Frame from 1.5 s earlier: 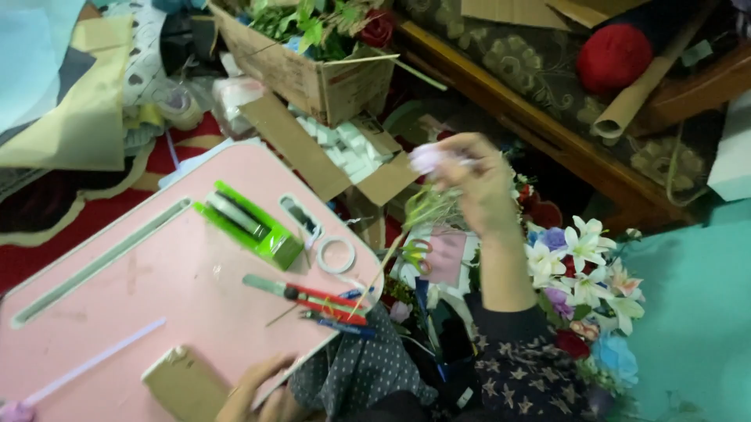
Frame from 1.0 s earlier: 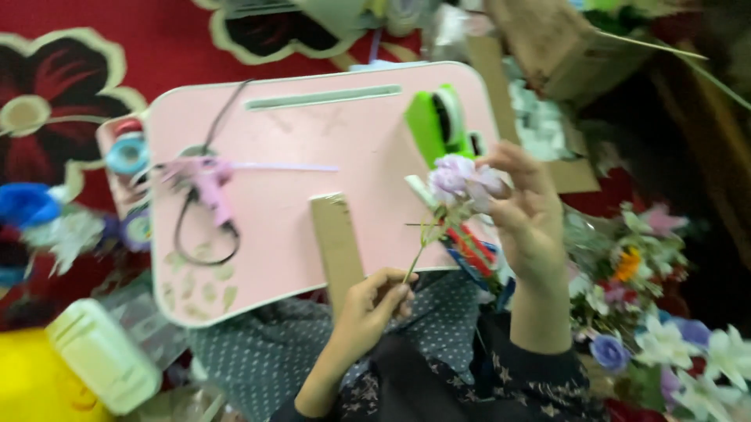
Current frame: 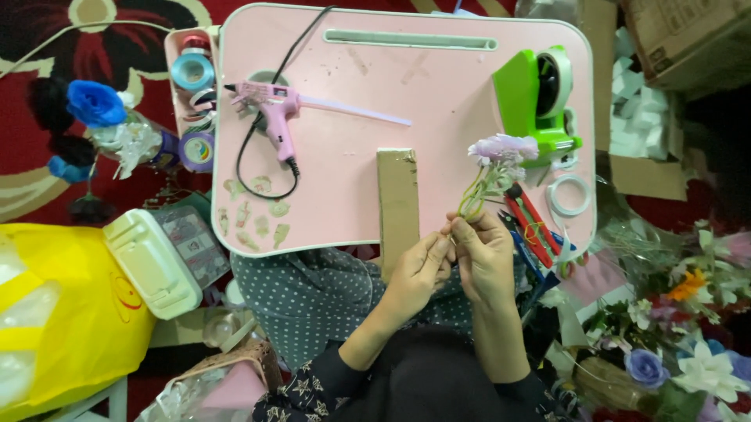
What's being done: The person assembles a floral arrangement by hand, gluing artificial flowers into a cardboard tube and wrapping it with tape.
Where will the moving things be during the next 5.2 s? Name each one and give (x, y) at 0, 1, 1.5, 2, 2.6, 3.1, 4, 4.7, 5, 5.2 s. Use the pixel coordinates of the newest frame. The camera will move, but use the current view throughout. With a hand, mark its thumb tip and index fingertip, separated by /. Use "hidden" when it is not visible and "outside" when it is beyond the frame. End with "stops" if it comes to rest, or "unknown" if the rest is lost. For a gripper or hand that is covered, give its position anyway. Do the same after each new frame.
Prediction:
pale lavender flower sprig: (495, 168) (511, 152) (523, 163) (531, 145) (523, 131) (452, 221) (508, 125) (465, 58) (456, 61) (455, 65)
foam-filled cardboard tube: (399, 211) (399, 211) (399, 211) (399, 211) (399, 211) (399, 211) (397, 215) (395, 249) stops
left hand: (443, 239)/(455, 261) (440, 249)/(452, 263) (446, 259)/(454, 290) (438, 264)/(448, 293) (318, 198)/(306, 166) (424, 262)/(422, 238) (424, 193)/(402, 155) (412, 227)/(394, 193) stops
right hand: (455, 219)/(453, 213) (462, 221)/(464, 217) (470, 232)/(469, 228) (484, 210)/(482, 206) (496, 212)/(493, 199) (421, 261)/(414, 258) (455, 222)/(452, 209) (406, 146)/(404, 137) (405, 147)/(402, 142) (405, 151)/(402, 146)

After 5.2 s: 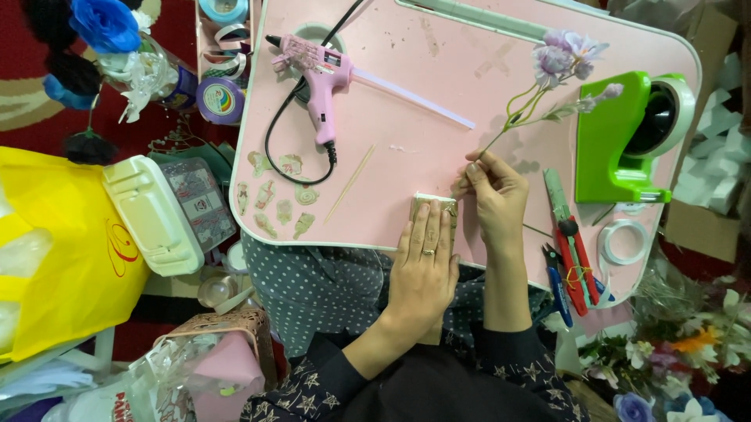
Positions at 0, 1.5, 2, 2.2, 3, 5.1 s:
pale lavender flower sprig: (559, 79) (486, 114) (487, 123) (504, 137) (485, 133) (497, 142)
foam-filled cardboard tube: (431, 267) (431, 267) (429, 268) (428, 270) (453, 269) (453, 269)
left hand: (457, 252)/(448, 212) (458, 252)/(449, 211) (459, 252)/(448, 211) (458, 253)/(446, 212) (333, 182)/(350, 182) unknown
right hand: (468, 164)/(465, 157) (454, 177)/(455, 175) (454, 177)/(455, 179) (456, 186)/(457, 189) (474, 186)/(466, 192) (698, 346)/(706, 337)

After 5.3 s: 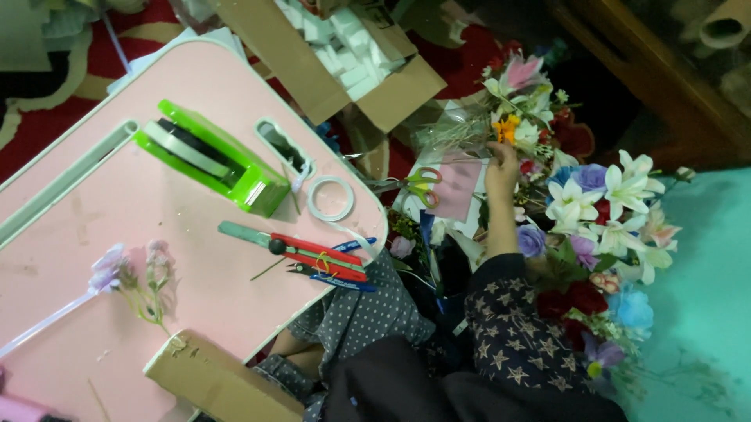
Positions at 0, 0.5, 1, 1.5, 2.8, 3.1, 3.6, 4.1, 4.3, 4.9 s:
magenta peony with green sprig: hidden hidden (536, 175) (538, 200) (282, 214) (303, 153) (132, 350) outside outside outside
thin wooden skewer: hidden hidden hidden hidden (331, 330) (280, 356) (196, 401) outside stops
right hand: (498, 159)/(492, 146) (515, 171)/(540, 165) (542, 164)/(544, 167) (554, 189)/(552, 191) (301, 278)/(288, 284) (336, 242)/(318, 242) (216, 378)/(209, 379) outside outside outside

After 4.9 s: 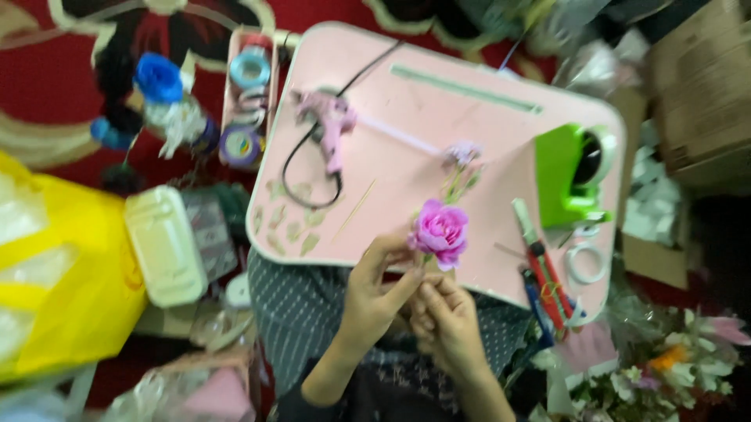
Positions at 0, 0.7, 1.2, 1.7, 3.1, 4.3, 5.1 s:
magenta peony with green sprig: (440, 232) (410, 242) (384, 253) (395, 225) (403, 116) (422, 154) (419, 167)
left hand: (423, 270)/(420, 246) (409, 267)/(407, 260) (401, 271)/(393, 255) (422, 266)/(422, 253) (406, 164)/(410, 163) (423, 189)/(415, 191) (423, 202)/(413, 209)
right hand: (422, 290)/(417, 294) (412, 295)/(401, 288) (415, 294)/(400, 274) (421, 280)/(406, 270) (409, 271)/(440, 228) (408, 277)/(440, 230) (409, 277)/(441, 229)

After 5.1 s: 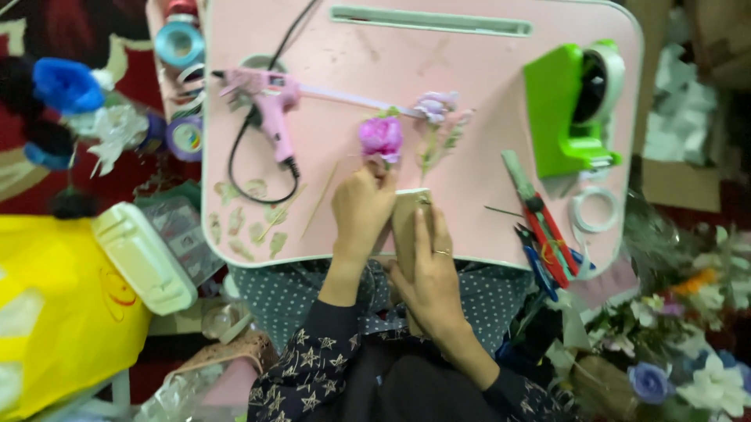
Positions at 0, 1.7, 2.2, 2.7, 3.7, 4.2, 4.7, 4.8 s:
foam-filled cardboard tube: (413, 252) (415, 268) stops
magenta peony on bare stem: hidden hidden (742, 346) outside (631, 266) (672, 226) (532, 147) (488, 160)
thin wooden skewer: hidden hidden hidden hidden hidden (452, 323) (260, 223) (260, 223)
right hand: (391, 263)/(416, 208) (648, 303)/(645, 305) outside outside (549, 287)/(523, 280) (601, 270)/(569, 245) (504, 219)/(505, 201) (463, 227)/(460, 198)

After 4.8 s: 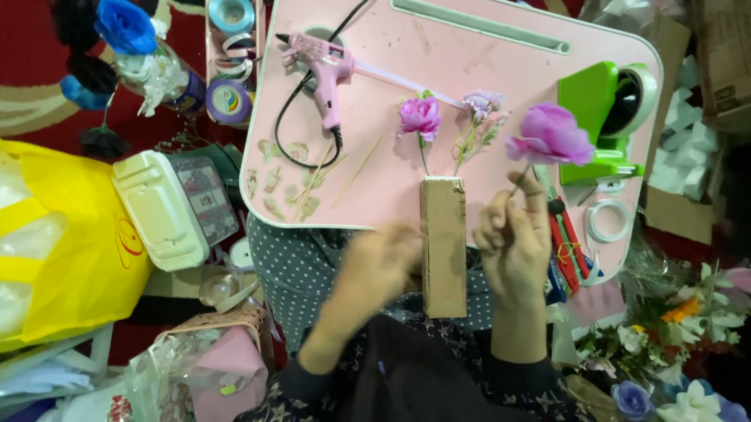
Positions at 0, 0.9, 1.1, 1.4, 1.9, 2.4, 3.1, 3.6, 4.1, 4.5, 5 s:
magenta peony on bare stem: (550, 136) (578, 117) (602, 49) (516, 40) (489, 53) (469, 66) (496, 92) (464, 107) (459, 126) (460, 127) (454, 137)
left hand: (422, 247)/(418, 236) (468, 232)/(460, 216) (475, 233)/(462, 194) (473, 233)/(461, 195) (469, 228)/(460, 196) (469, 240)/(459, 201) (469, 243)/(458, 204) (436, 207)/(444, 183) (440, 191)/(437, 158) stops
right hand: (514, 199)/(516, 170) (477, 199)/(475, 189) (488, 143)/(489, 133) (452, 131)/(449, 125) (448, 145)/(443, 143) (441, 155)/(444, 150) (455, 147)/(461, 147) (443, 156)/(451, 156) (444, 171)/(450, 174) stops

